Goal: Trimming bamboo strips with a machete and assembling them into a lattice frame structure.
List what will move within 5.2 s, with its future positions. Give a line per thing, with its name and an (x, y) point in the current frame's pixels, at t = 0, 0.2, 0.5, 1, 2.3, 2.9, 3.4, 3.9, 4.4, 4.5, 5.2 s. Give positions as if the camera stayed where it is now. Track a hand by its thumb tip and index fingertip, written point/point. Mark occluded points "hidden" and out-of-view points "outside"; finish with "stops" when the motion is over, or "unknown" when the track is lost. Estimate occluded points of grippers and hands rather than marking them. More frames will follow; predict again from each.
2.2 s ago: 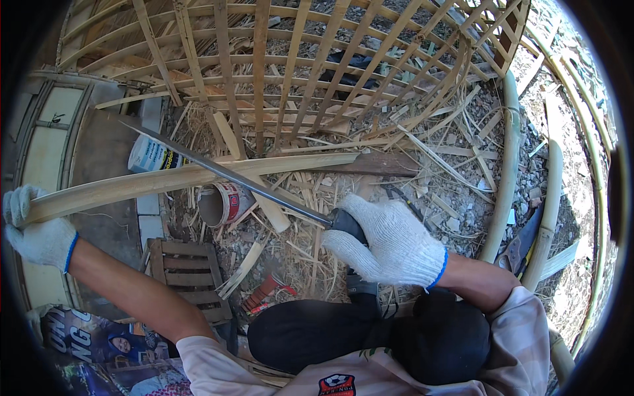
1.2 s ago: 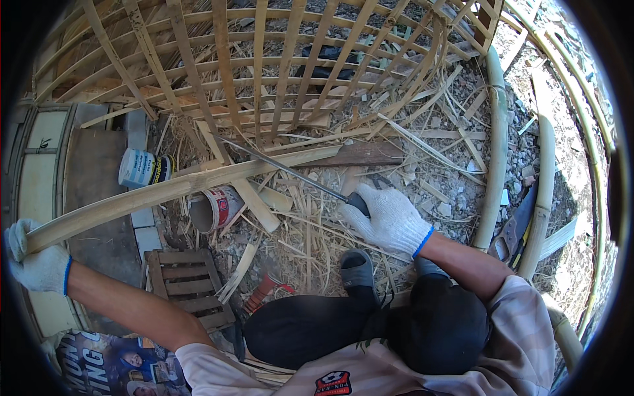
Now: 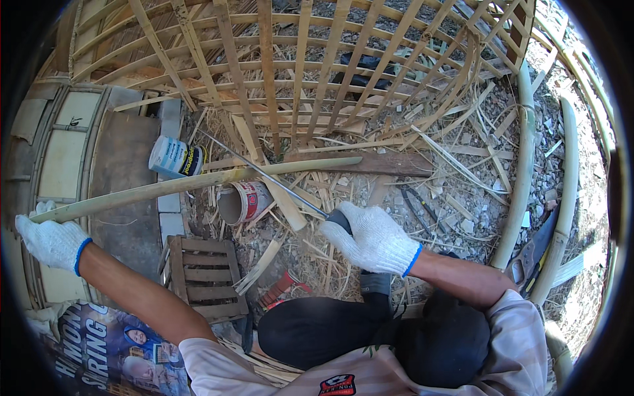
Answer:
split bamboo strip: (193, 182) (194, 180) (198, 179) (204, 186) (397, 127) (201, 139) (188, 153) (193, 150) (195, 148) (198, 146) (201, 144)
machete with black handle: (279, 184) (288, 183) (377, 172) (403, 183) (406, 211) (408, 184) (423, 181) (281, 151) (280, 136) (297, 146) (293, 144)
left hand: (26, 217)/(31, 209) (33, 205)/(28, 210) (35, 206)/(29, 212) (62, 223)/(66, 215) (375, 160)/(371, 108) (117, 121)/(139, 103) (91, 167)/(109, 142) (109, 149)/(136, 120) (110, 134)/(139, 114) stops
right hand: (322, 232)/(342, 222) (335, 221)/(353, 215) (399, 203)/(412, 206) (428, 214)/(439, 207) (433, 120)/(413, 122) (442, 220)/(449, 202) (444, 231)/(448, 236) (339, 216)/(352, 194) (334, 211)/(348, 197) (341, 208)/(354, 197) (339, 207)/(352, 197)

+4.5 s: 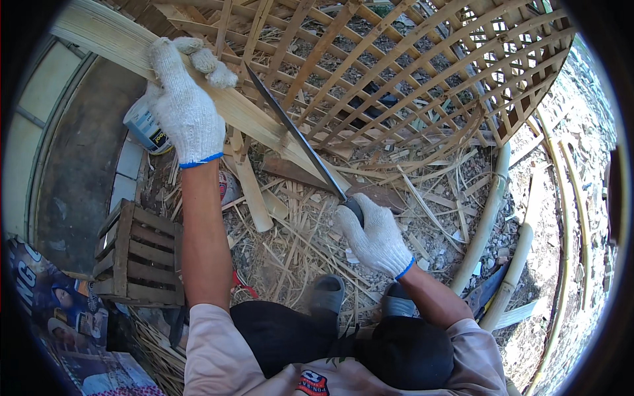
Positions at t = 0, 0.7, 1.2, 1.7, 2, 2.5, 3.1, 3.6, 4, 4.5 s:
split bamboo strip: (233, 108) (236, 107) (228, 110) (230, 118) (234, 125) (212, 128) (216, 120) (231, 115) (235, 117) (229, 120)
machete with black handle: (307, 148) (304, 145) (302, 151) (289, 163) (349, 196) (352, 198) (286, 157) (322, 177) (313, 170) (289, 163)
left hand: (156, 45)/(192, 45) (154, 47)/(192, 47) (150, 51)/(186, 52) (145, 55)/(179, 55) (142, 60)/(172, 58) (117, 92)/(158, 74) (131, 78)/(153, 76) (140, 66)/(161, 70) (147, 64)/(163, 74) (134, 66)/(155, 78)
right hand: (337, 215)/(345, 210) (335, 214)/(344, 209) (335, 222)/(346, 214) (333, 226)/(345, 222) (364, 234)/(372, 233) (368, 237)/(376, 235) (329, 220)/(335, 213) (336, 220)/(349, 218) (337, 219)/(346, 216) (330, 225)/(339, 220)

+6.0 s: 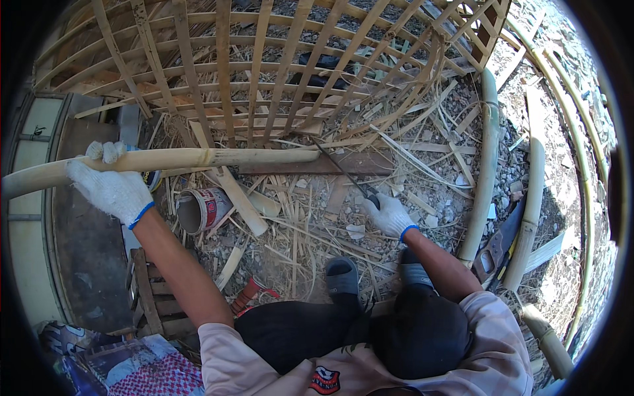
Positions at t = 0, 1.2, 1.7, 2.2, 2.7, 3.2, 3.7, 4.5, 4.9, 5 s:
split bamboo strip: (173, 158) (151, 169) (152, 180) (150, 178) (158, 178) (167, 177) (168, 178) (171, 189) stops
machete with black handle: (343, 170) (287, 181) (256, 180) (243, 174) (262, 181) (354, 182) (265, 186) (316, 183) (320, 184) (353, 188)
left hand: (69, 161)/(89, 159) (71, 186)/(85, 166) (67, 178)/(74, 176) (67, 170)/(73, 173) (68, 172)/(75, 177) (68, 170)/(75, 178) (68, 170)/(80, 179) (61, 209)/(85, 212) (58, 208)/(87, 214) (60, 206)/(84, 209)
right hand: (365, 202)/(377, 205) (326, 223)/(337, 214) (311, 225)/(321, 213) (313, 227)/(327, 217) (317, 233)/(330, 219) (374, 208)/(385, 205) (318, 229)/(330, 218) (350, 220)/(361, 215) (348, 220)/(359, 215) (366, 215)/(378, 214)

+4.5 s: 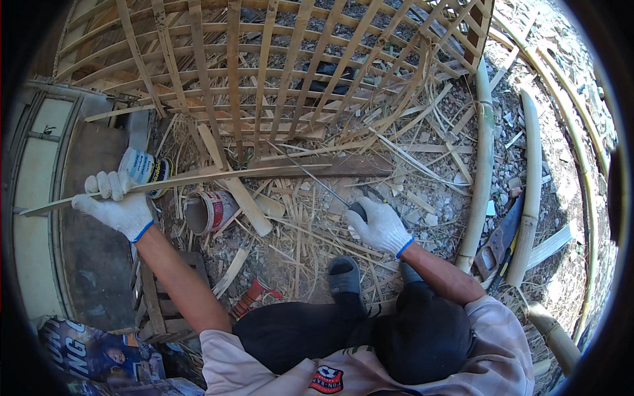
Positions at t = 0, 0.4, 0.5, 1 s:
machete with black handle: (317, 180) (321, 183) (353, 187) (259, 193)
left hand: (76, 190)/(99, 195) (73, 189)/(100, 197) (75, 187)/(99, 192) (87, 174)/(98, 176)
right hand: (349, 214)/(361, 211) (347, 216)/(359, 213) (366, 213)/(379, 213) (311, 225)/(323, 217)

